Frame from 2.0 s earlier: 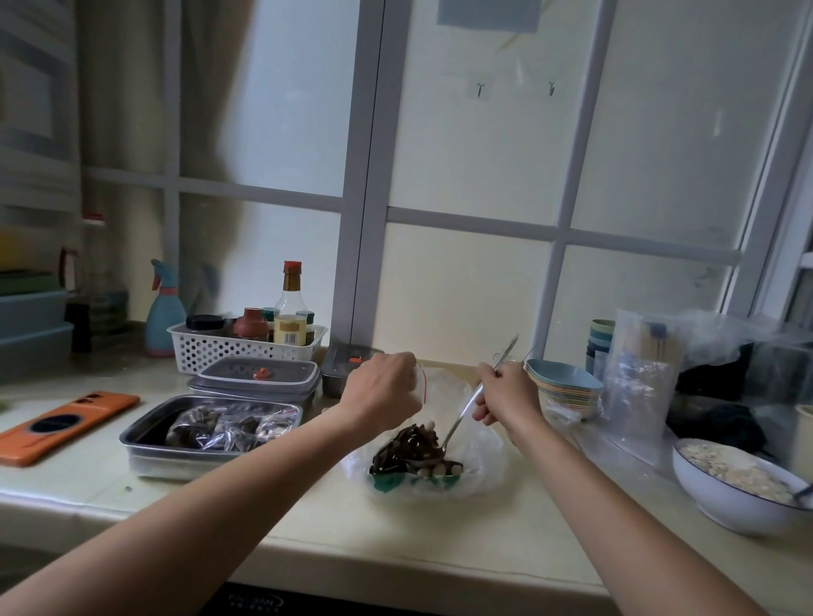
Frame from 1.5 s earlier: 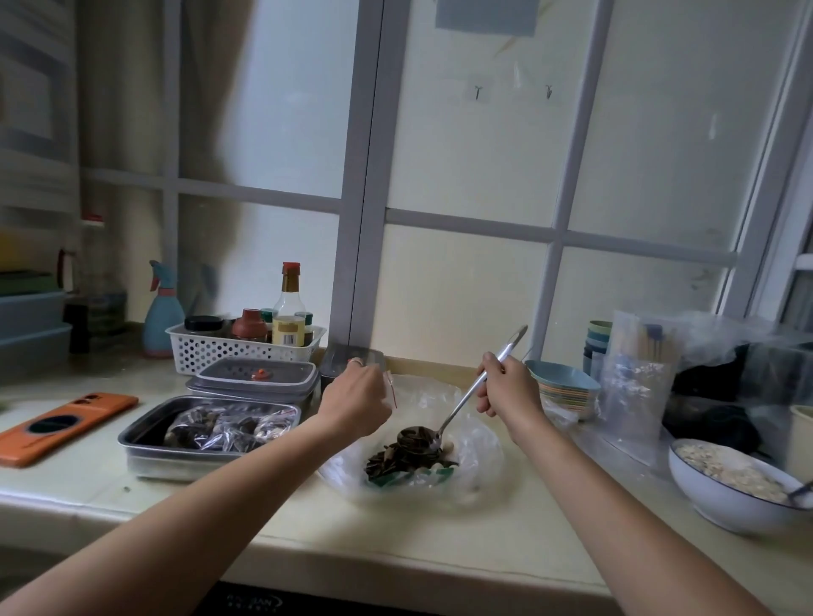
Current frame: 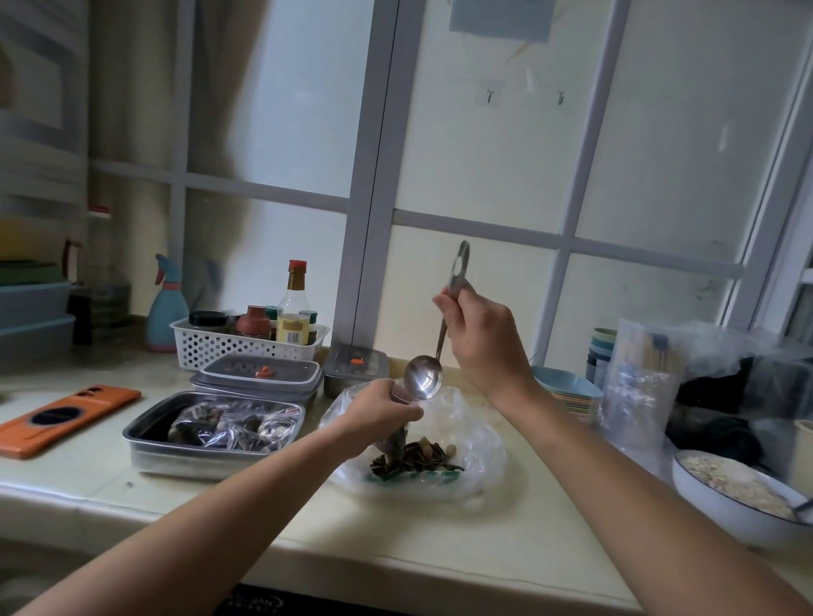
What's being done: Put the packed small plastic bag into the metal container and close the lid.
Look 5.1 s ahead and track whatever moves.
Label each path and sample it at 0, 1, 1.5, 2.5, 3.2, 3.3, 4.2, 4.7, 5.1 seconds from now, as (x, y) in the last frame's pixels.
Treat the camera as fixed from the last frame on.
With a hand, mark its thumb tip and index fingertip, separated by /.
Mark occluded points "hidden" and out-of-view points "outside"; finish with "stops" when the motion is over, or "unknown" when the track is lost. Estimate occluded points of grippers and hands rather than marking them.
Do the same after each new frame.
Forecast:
long-handled metal spoon: (445, 324) (462, 398) (482, 401) (422, 342) (470, 336) (486, 350) (444, 433) stops
small zip bag of nuts: (396, 429) (415, 427) (376, 426) (402, 430) (403, 429) (402, 429) (408, 412) (410, 421) (410, 424)
left hand: (419, 415)/(412, 412) (437, 454)/(430, 443) (391, 423)/(390, 414) (426, 414)/(408, 411) (425, 407)/(410, 398) (421, 402)/(407, 395) (427, 393)/(402, 363) (427, 408)/(404, 366) (431, 408)/(401, 357)
right hand: (441, 293)/(446, 301) (477, 371)/(470, 389) (511, 373)/(502, 384) (419, 316)/(422, 323) (481, 300)/(476, 315) (502, 312)/(493, 331) (409, 377)/(413, 389) (427, 367)/(433, 388) (418, 382)/(421, 405)

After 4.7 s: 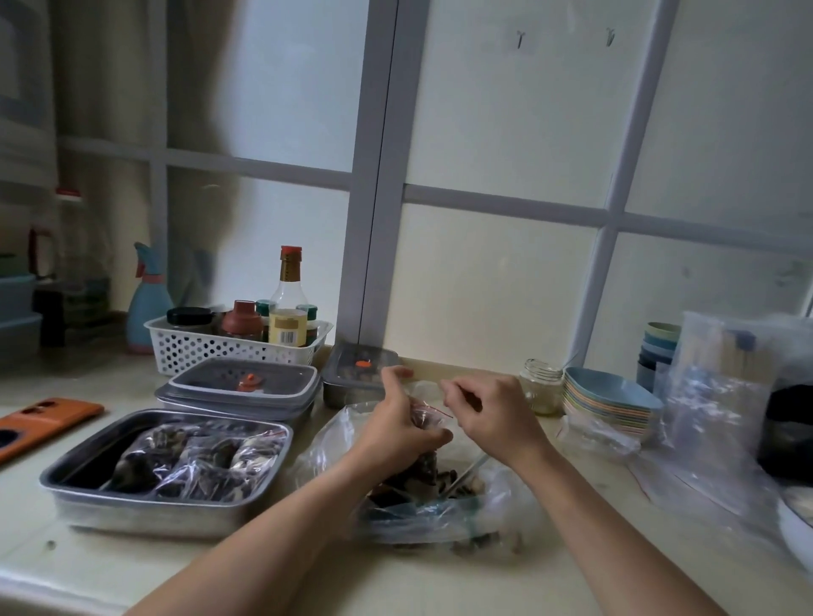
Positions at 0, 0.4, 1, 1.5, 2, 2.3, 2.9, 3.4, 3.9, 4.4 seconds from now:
left hand: (447, 428)/(417, 373) (452, 428)/(413, 363) (454, 444)/(417, 380) (440, 410)/(435, 408) (439, 404)/(439, 409) (441, 408)/(439, 415) stops
right hand: (446, 377)/(455, 403) (435, 397)/(439, 424) (457, 404)/(458, 410) (457, 405)/(455, 409) (460, 402)/(458, 408) (457, 403)/(457, 413) (450, 402)/(450, 412) stops

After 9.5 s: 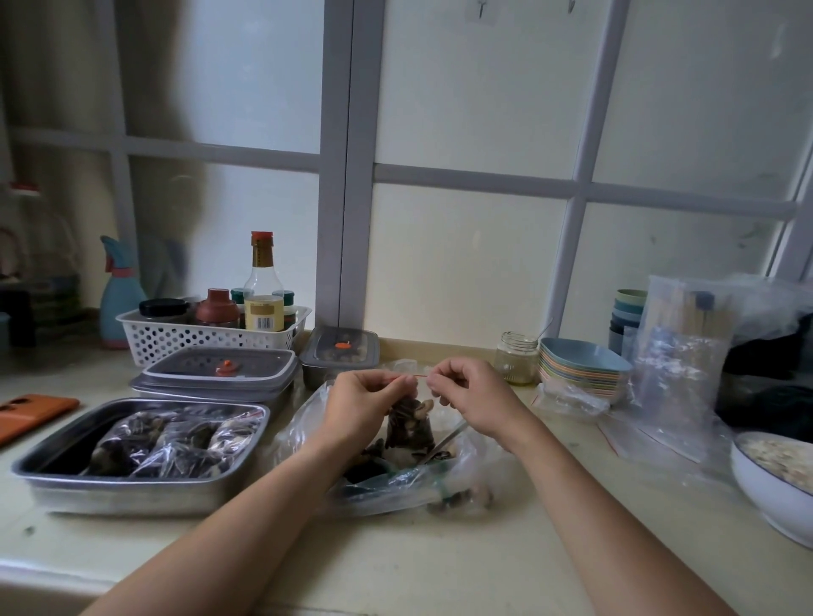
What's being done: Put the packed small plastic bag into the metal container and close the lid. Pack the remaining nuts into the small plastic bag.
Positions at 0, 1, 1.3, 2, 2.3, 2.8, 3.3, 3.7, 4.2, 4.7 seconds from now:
small zip bag of nuts: (409, 418) (415, 402) (410, 392) (153, 418) (134, 448) (144, 456) (124, 446) (131, 440) hidden hidden
gray lid with orange valve: (221, 367) (221, 367) (221, 367) (221, 367) (221, 367) (210, 369) (208, 378) (201, 379) (194, 412) (187, 424)
left hand: (414, 378)/(416, 387) (418, 405)/(416, 374) (411, 388)/(402, 366) (149, 417)/(181, 396) (100, 440)/(154, 446) (145, 452)/(151, 457) (152, 427)/(148, 420) (101, 399)/(128, 361) (123, 371)/(118, 381) (96, 391)/(100, 395)
right hand: (428, 378)/(430, 388) (435, 377)/(419, 368) (415, 411)/(412, 378) (379, 380)/(371, 375) (347, 394)/(339, 397) (279, 380)/(259, 364) (263, 390)/(259, 389) (235, 361)/(240, 355) (245, 387)/(252, 388) (238, 396)/(265, 387)

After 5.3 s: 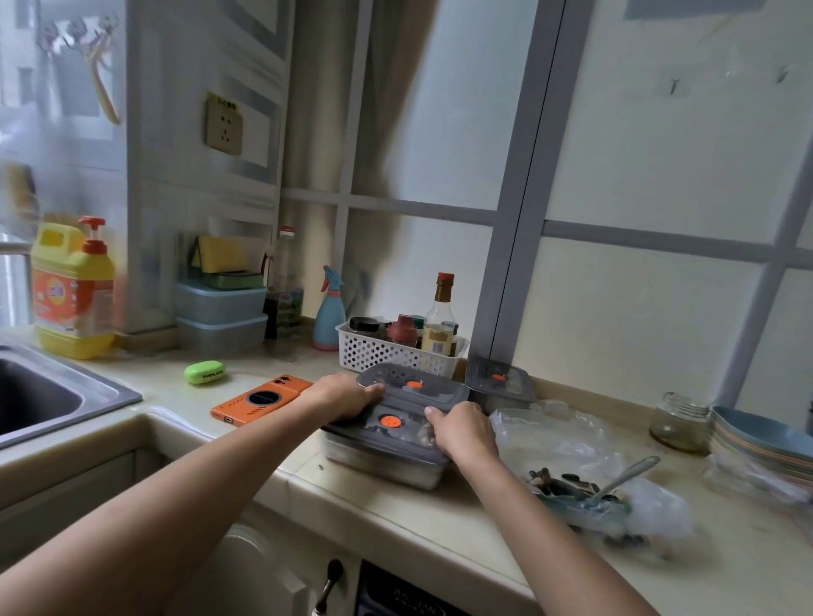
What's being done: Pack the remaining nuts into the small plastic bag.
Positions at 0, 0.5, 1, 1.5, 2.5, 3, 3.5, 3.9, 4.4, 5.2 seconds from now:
metal container holding packed bags: (384, 455) (384, 456) (385, 462) (385, 465) (500, 376) (510, 368) stops
gray lid with orange valve: (387, 423) (389, 425) (389, 429) (388, 434) (500, 355) (513, 354) stops
left hand: (381, 380)/(350, 396) (358, 373)/(343, 392) (368, 374)/(342, 390) (372, 377)/(347, 396) (401, 371)/(404, 371) (420, 383)/(417, 383) (448, 381)/(456, 380) (525, 414)/(523, 421) (534, 419)/(537, 430) (594, 439)/(573, 388)
right hand: (430, 406)/(459, 417) (431, 406)/(460, 416) (434, 394)/(451, 412) (421, 401)/(455, 399) (549, 379)/(543, 383) (537, 381)/(529, 375) (613, 432)/(597, 426) (608, 448)/(602, 451) (596, 451)/(586, 448) (579, 405)/(576, 411)

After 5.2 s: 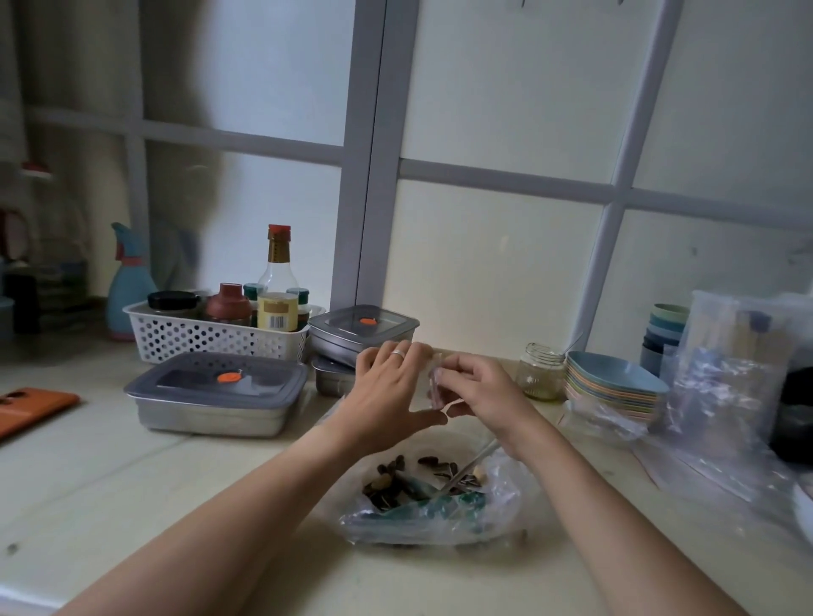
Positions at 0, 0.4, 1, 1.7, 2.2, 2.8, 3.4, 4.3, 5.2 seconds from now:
long-handled metal spoon: (465, 470) (465, 470) (465, 470) (465, 470) (465, 470) (475, 444) (504, 455) (526, 395) (545, 382)
large clear plastic bag with nuts: (426, 489) (426, 489) (426, 489) (426, 489) (426, 489) (426, 489) (416, 474) (426, 447) (447, 453)
small empty clear zip bag: (433, 391) (424, 393) (435, 398) (426, 393) (406, 388) (402, 391) (368, 397) (375, 375) (416, 441)
left hand: (451, 412)/(429, 354) (454, 407)/(421, 378) (448, 417)/(426, 375) (449, 404)/(425, 377) (432, 392)/(421, 390) (417, 395)/(418, 391) (372, 405)/(361, 409) (377, 383)/(360, 396) (425, 480)/(425, 448)
right hand: (434, 374)/(431, 382) (424, 399)/(424, 389) (440, 401)/(433, 404) (440, 379)/(442, 378) (454, 401)/(412, 378) (495, 404)/(496, 411) (482, 425)/(486, 462) (513, 343)/(505, 387) (523, 333)/(508, 382)

